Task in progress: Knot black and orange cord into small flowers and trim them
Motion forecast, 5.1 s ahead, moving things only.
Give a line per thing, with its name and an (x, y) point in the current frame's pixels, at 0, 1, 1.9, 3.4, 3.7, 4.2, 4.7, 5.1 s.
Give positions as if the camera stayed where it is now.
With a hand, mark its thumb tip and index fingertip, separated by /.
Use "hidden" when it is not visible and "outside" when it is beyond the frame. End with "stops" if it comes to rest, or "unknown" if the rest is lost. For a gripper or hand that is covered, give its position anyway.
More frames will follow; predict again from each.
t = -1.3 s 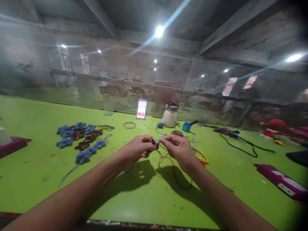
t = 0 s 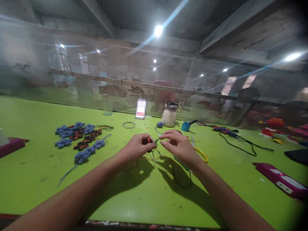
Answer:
black and orange cord flower: (151, 143) (152, 148) (152, 150) (152, 150) (152, 148) (154, 155) stops
left hand: (158, 146)/(155, 147) (159, 150)/(157, 152) (158, 153)/(157, 154) (158, 153)/(156, 154) (158, 151)/(156, 152) (160, 150)/(156, 157) (155, 151)/(153, 156) (158, 149)/(156, 155)
right hand: (161, 143)/(158, 142) (160, 145)/(160, 147) (163, 150)/(161, 150) (162, 145)/(159, 148) (160, 149)/(159, 149) (158, 151)/(159, 152) (160, 155)/(160, 156) (163, 153)/(164, 154)

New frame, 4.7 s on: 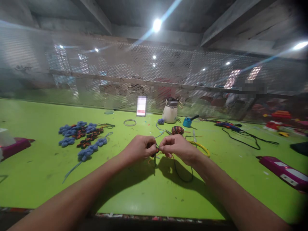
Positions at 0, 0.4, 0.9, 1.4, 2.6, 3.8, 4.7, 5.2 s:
black and orange cord flower: (155, 151) (157, 151) (156, 148) (152, 144) (149, 140) (153, 147) (153, 149) (152, 151)
left hand: (156, 146)/(154, 152) (159, 145)/(157, 150) (157, 143)/(156, 149) (155, 139)/(154, 143) (154, 135)/(151, 139) (161, 145)/(159, 147) stops
right hand: (161, 150)/(161, 151) (164, 149)/(165, 149) (160, 140)/(161, 142) (151, 150)/(154, 153) (164, 139)/(169, 141) (162, 139)/(164, 142) (159, 140)/(162, 144) (157, 140)/(161, 144)

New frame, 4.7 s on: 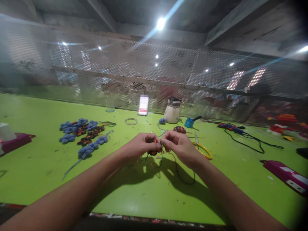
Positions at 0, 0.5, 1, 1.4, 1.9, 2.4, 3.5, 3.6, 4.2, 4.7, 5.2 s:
black and orange cord flower: (155, 149) (154, 151) (153, 142) (152, 144) (151, 142) (153, 143) (153, 148) (153, 148) (150, 140) (152, 143) (153, 143)
left hand: (163, 147)/(161, 148) (162, 148)/(159, 147) (161, 144)/(160, 144) (160, 147)/(157, 146) (159, 143)/(156, 144) (161, 145)/(160, 145) (160, 148)/(159, 148) (160, 149)/(158, 148) (158, 140)/(155, 141) (160, 143)/(157, 143) (161, 141)/(160, 143)
right hand: (161, 140)/(164, 145) (159, 140)/(162, 145) (163, 138)/(166, 141) (164, 141)/(165, 144) (164, 136)/(162, 140) (163, 137)/(163, 140) (165, 139)/(166, 142) (166, 138)/(166, 142) (158, 144)/(161, 148) (168, 133)/(172, 136) (168, 133)/(171, 136)

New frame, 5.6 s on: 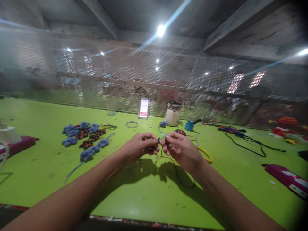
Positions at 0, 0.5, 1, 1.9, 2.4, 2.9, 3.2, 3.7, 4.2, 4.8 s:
black and orange cord flower: (153, 144) (152, 144) (152, 145) (155, 150) (155, 150) (156, 150) (156, 150) (156, 153) (156, 152) (154, 149)
left hand: (160, 141)/(158, 144) (164, 145)/(160, 147) (161, 146)/(160, 149) (163, 143)/(161, 147) (162, 144)/(160, 147) (162, 143)/(160, 146) (162, 142)/(160, 146) (164, 147)/(162, 150) (163, 147)/(162, 150) (161, 149)/(161, 150)
right hand: (167, 138)/(168, 141) (160, 141)/(162, 144) (159, 144)/(164, 149) (162, 144)/(165, 148) (162, 147)/(162, 148) (163, 149)/(165, 151) (162, 145)/(163, 145) (165, 144)/(168, 148) stops

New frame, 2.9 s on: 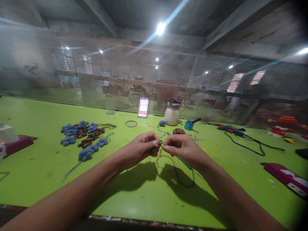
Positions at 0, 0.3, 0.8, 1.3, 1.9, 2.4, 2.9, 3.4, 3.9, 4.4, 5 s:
black and orange cord flower: (155, 150) (155, 149) (155, 152) (155, 151) (153, 149) (152, 148) (152, 146) (152, 142) (152, 141) (154, 142) (154, 139)
left hand: (162, 142)/(159, 145) (162, 141)/(159, 145) (163, 146)/(161, 149) (163, 146)/(161, 149) (160, 148)/(160, 149) (162, 150)/(160, 150) (160, 151)/(160, 147) (159, 147)/(157, 146) (159, 146)/(156, 145) (159, 148)/(157, 145) (160, 144)/(161, 144)
right hand: (163, 148)/(165, 150) (162, 144)/(162, 144) (165, 144)/(167, 148) (166, 142)/(167, 147) (165, 143)/(165, 146) (159, 144)/(161, 147) (162, 144)/(164, 146) (163, 142)/(164, 144) (161, 141)/(162, 144) (161, 144)/(163, 147) (164, 140)/(167, 145)

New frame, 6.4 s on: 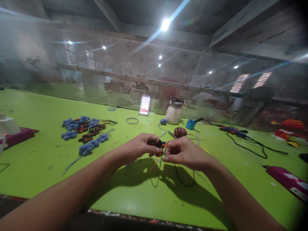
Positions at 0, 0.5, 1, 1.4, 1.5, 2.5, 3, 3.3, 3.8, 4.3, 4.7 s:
black and orange cord flower: (158, 147) (160, 147) (158, 145) (157, 143) (157, 142) (156, 144) (157, 147) (153, 142) stops
left hand: (164, 152)/(163, 151) (164, 153)/(164, 153) (162, 151)/(162, 150) (162, 147)/(163, 146) (162, 147)/(163, 145) (162, 143)/(164, 145) (163, 147)/(163, 149) (160, 141)/(159, 143) (158, 137)/(157, 139) stops
right hand: (164, 159)/(170, 161) (170, 157)/(173, 159) (167, 151)/(171, 153) (164, 145)/(168, 148) (164, 144)/(167, 147) (164, 144)/(167, 148) (164, 142)/(166, 147) (160, 138)/(162, 145) (157, 143)/(160, 148) (161, 145)/(163, 150) (163, 144)/(166, 150)

